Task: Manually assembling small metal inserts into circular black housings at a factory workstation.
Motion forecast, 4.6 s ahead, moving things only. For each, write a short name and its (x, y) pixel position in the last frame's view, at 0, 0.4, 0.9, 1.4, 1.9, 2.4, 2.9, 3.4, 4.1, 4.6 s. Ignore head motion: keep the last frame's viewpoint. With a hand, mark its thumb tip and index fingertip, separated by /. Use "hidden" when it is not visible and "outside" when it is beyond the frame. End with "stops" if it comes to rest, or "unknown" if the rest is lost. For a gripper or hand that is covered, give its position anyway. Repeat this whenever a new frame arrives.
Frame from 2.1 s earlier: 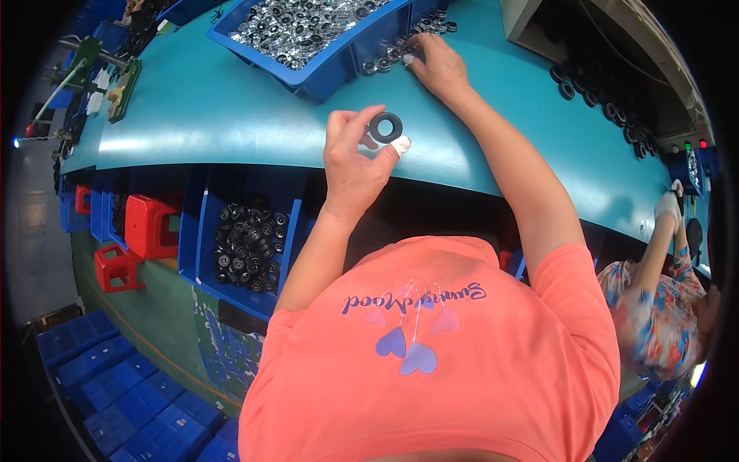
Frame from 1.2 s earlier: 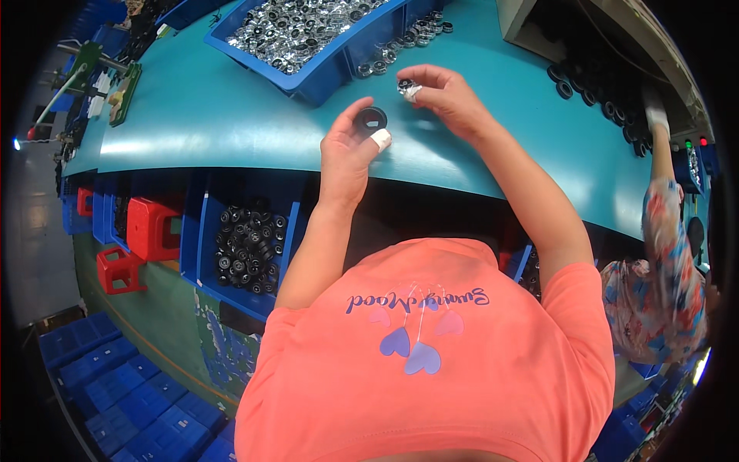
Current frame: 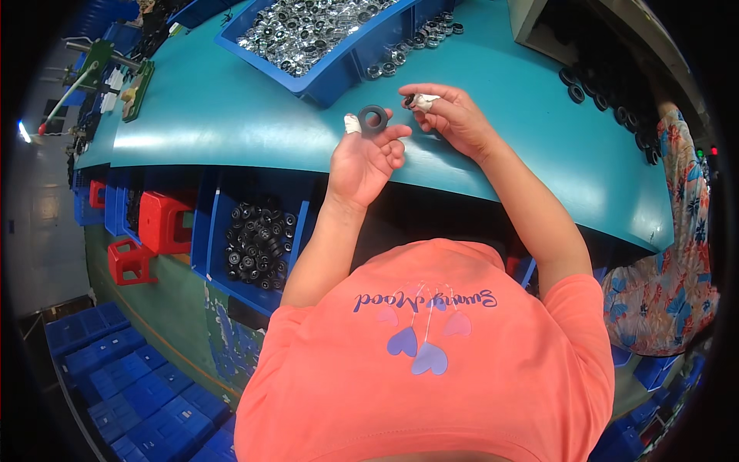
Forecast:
black ring housing: (373, 119) (375, 118) (389, 115) (387, 121) (388, 120) (393, 116) (395, 106) (402, 103) (403, 107) (411, 112)
small metal insert: (411, 102) (411, 103) (401, 114) (394, 120) (393, 121) (395, 118) (396, 108) hidden hidden hidden
left hand: (350, 121)/(389, 113) (350, 117)/(387, 113) (379, 120)/(398, 109) (391, 125)/(394, 108) (392, 124)/(393, 105) (400, 117)/(397, 102) (400, 107)/(401, 94) (402, 100)/(403, 90) (408, 122)/(405, 86) (407, 125)/(408, 93)
right hand: (419, 104)/(401, 94) (416, 109)/(405, 93) (403, 126)/(400, 107) (405, 132)/(393, 117) (401, 124)/(395, 108) (410, 120)/(402, 110) (408, 106)/(404, 102) (415, 103)/(408, 98) (404, 112)/(402, 99) (408, 113)/(408, 102)

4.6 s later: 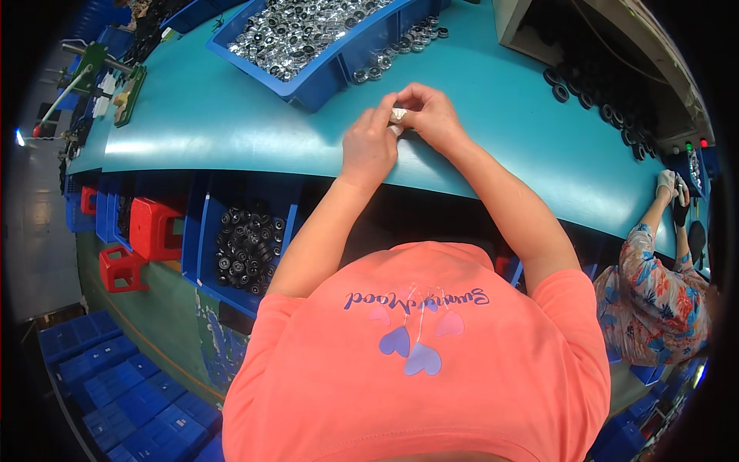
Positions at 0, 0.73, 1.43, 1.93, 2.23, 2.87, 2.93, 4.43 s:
handful of metal inserts: hidden hidden hidden hidden (328, 8) outside outside (451, 50)
left hand: (391, 128)/(392, 96) (397, 128)/(388, 101) (212, 230)/(192, 211) (326, 52)/(311, 31) (332, 25)/(307, 19) outside outside (451, 62)/(437, 36)
right hand: (393, 115)/(392, 105) (401, 107)/(386, 102) (413, 37)/(397, 26) (352, 36)/(344, 2) (338, 33)/outside (319, 2)/outside outside (466, 62)/(469, 30)

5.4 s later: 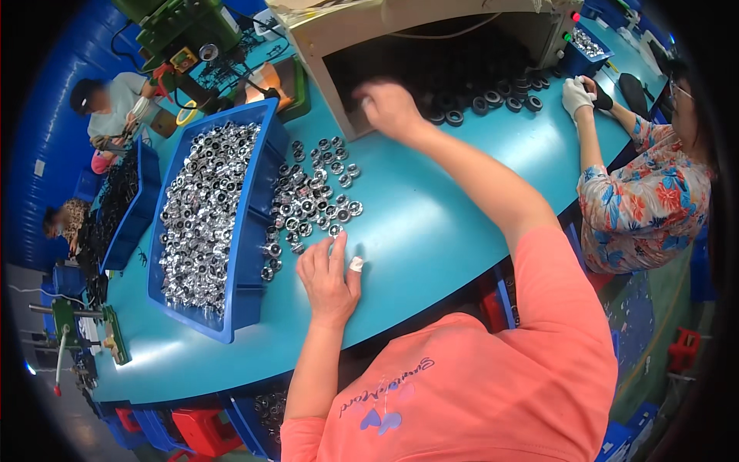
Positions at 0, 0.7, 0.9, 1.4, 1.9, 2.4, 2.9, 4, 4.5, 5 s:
black ring housing: hidden hidden hidden (385, 131) (353, 248) (369, 248) (365, 249) stops
bunch of black ring housings: (464, 104) (428, 118) (417, 123) (450, 123) (450, 123) (450, 123) (429, 123) (435, 107) (424, 115) (403, 119)
left hand: (354, 261)/(340, 235) (338, 259)/(329, 233) (338, 259)/(329, 233) (339, 261)/(330, 238) (367, 255)/(350, 234) (383, 259)/(365, 234) (378, 258)/(362, 235) stops
right hand: (364, 105)/(354, 98) (352, 88)/(348, 68) (372, 107)/(364, 87) (392, 140)/(384, 125) (385, 156)/(387, 141) (383, 77)/(407, 54) (432, 143)/(436, 98) (449, 118)/(457, 94) (438, 122)/(443, 102) (429, 105)/(437, 86)

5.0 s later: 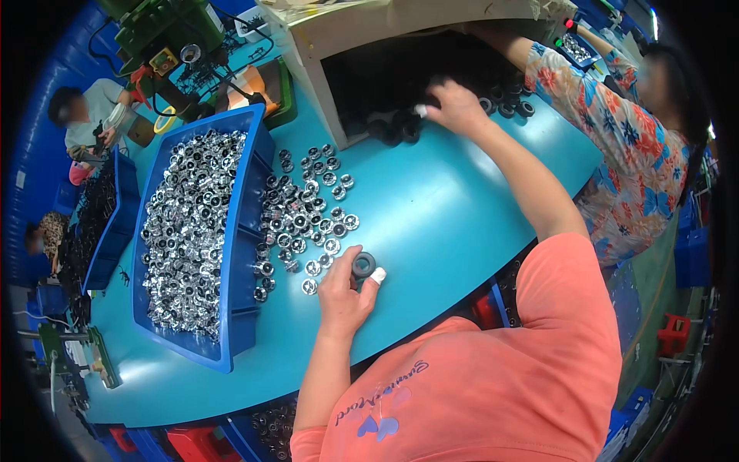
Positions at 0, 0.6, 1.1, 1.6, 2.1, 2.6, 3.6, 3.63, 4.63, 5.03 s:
bunch of black ring housings: (398, 125) (398, 127) (418, 114) (423, 86) (449, 73) (430, 76) stops
black ring housing: hidden hidden hidden hidden hidden (476, 130) (386, 164) stops
black ring housing: hidden hidden hidden hidden hidden (490, 124) (448, 144) stops
right hand: (422, 109)/(430, 90) (385, 149)/(385, 120) (411, 134)/(412, 116) (413, 93)/(417, 77) (441, 73)/(455, 49) (472, 104)/(488, 70) (472, 83)/(486, 67) (469, 89)/(482, 72) (480, 93)/(485, 73) (489, 44)/(497, 35)

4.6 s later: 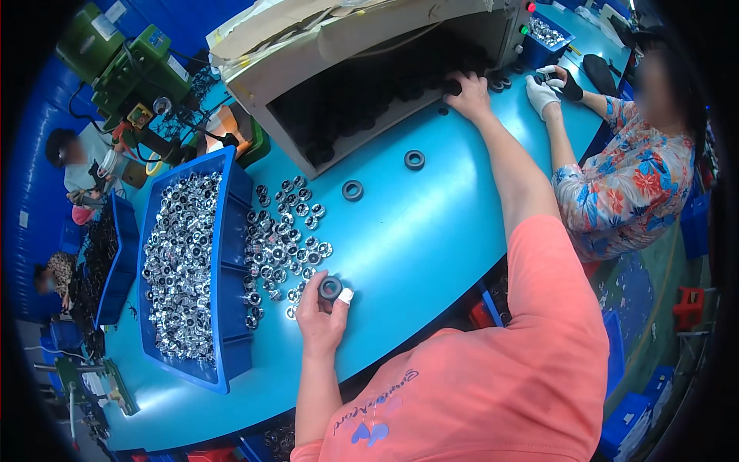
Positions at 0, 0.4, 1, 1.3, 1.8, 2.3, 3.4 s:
black ring housing: (352, 191) (352, 191) (352, 191) (352, 191) (351, 190) (323, 113) hidden
black ring housing: (415, 159) (415, 159) (415, 159) (415, 159) (367, 185) (337, 104) hidden
right hand: (448, 99)/(450, 78) (448, 46)/(457, 35) (433, 82)/(440, 61) (395, 72)/(399, 52) (358, 198)/(349, 173) (324, 121)/(341, 111) (335, 135)/(335, 125)

